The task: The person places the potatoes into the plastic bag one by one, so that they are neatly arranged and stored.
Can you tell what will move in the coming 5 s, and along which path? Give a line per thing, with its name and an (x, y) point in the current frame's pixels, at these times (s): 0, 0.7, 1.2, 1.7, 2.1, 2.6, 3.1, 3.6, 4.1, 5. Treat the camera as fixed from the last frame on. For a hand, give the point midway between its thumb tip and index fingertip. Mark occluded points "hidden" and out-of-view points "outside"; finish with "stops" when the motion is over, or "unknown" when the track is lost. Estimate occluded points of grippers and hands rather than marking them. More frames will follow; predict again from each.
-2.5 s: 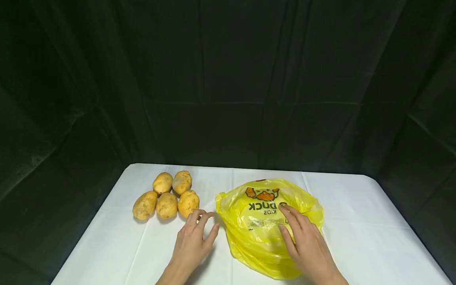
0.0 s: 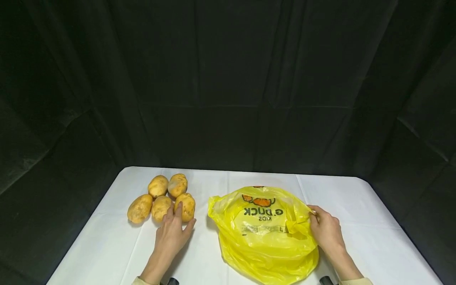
yellow potato: (185, 207) (189, 207) (191, 207) (192, 208) (191, 207) (204, 205) (211, 204) (220, 209) (228, 212) (239, 217)
left hand: (198, 207) (201, 205) (201, 201) (201, 199) (200, 199) (210, 196) (216, 195) (225, 199) (232, 201) (245, 205)

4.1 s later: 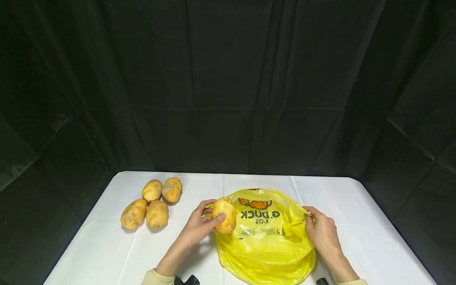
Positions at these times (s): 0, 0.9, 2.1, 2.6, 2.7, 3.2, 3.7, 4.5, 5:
yellow potato: (224, 215) (236, 220) (253, 219) (257, 218) (259, 217) (265, 215) (267, 215) (271, 215) (273, 215)
left hand: (229, 203) (242, 208) (258, 207) (263, 206) (263, 206) (269, 203) (271, 203) stops

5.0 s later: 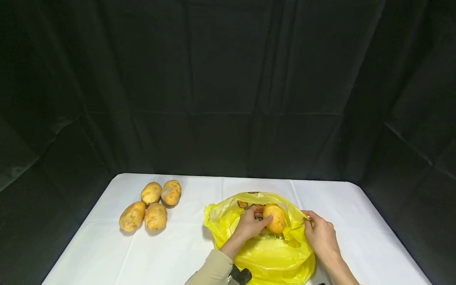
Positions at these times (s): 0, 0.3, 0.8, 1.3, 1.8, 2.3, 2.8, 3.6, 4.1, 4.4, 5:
left hand: (273, 208) (272, 209) (266, 212) (254, 212) (247, 209) (233, 208) (224, 204) (212, 207) (204, 212) (203, 217) (190, 222)

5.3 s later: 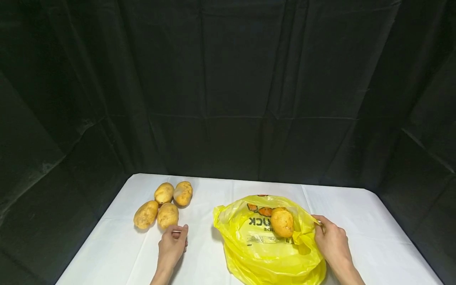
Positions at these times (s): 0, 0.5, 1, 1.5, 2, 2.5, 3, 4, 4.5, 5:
yellow potato: (167, 216) (167, 216) (167, 216) (168, 216) (170, 216) (173, 213) (174, 214) (175, 215) (179, 212) (185, 209)
left hand: (196, 223) (176, 222) (173, 219) (173, 215) (176, 212) (180, 210) (182, 208) (182, 206) (184, 202) (191, 198)

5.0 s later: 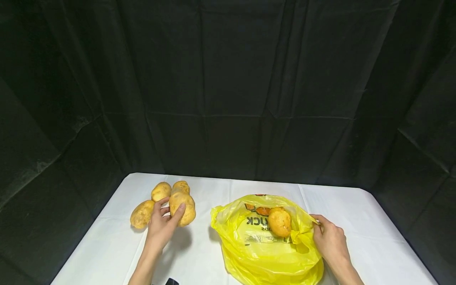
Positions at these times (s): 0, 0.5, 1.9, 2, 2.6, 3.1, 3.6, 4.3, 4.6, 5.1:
yellow potato: (182, 209) (188, 209) (220, 215) (222, 215) (231, 220) (235, 222) (239, 222) (246, 221) (247, 221) (251, 222)
left hand: (188, 198) (195, 198) (226, 203) (228, 203) (236, 208) (241, 209) (244, 209) (251, 209) (252, 208) (257, 209)

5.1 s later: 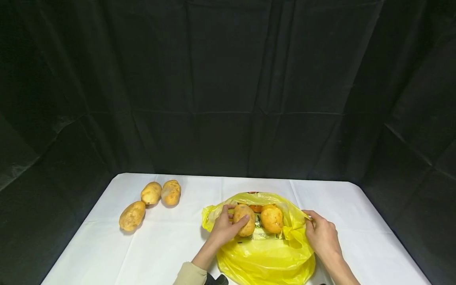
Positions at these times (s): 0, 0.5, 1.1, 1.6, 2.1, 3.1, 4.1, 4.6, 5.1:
left hand: (249, 207) (251, 207) (255, 205) (254, 203) (254, 202) (250, 205) (237, 209) (225, 209) (211, 208)

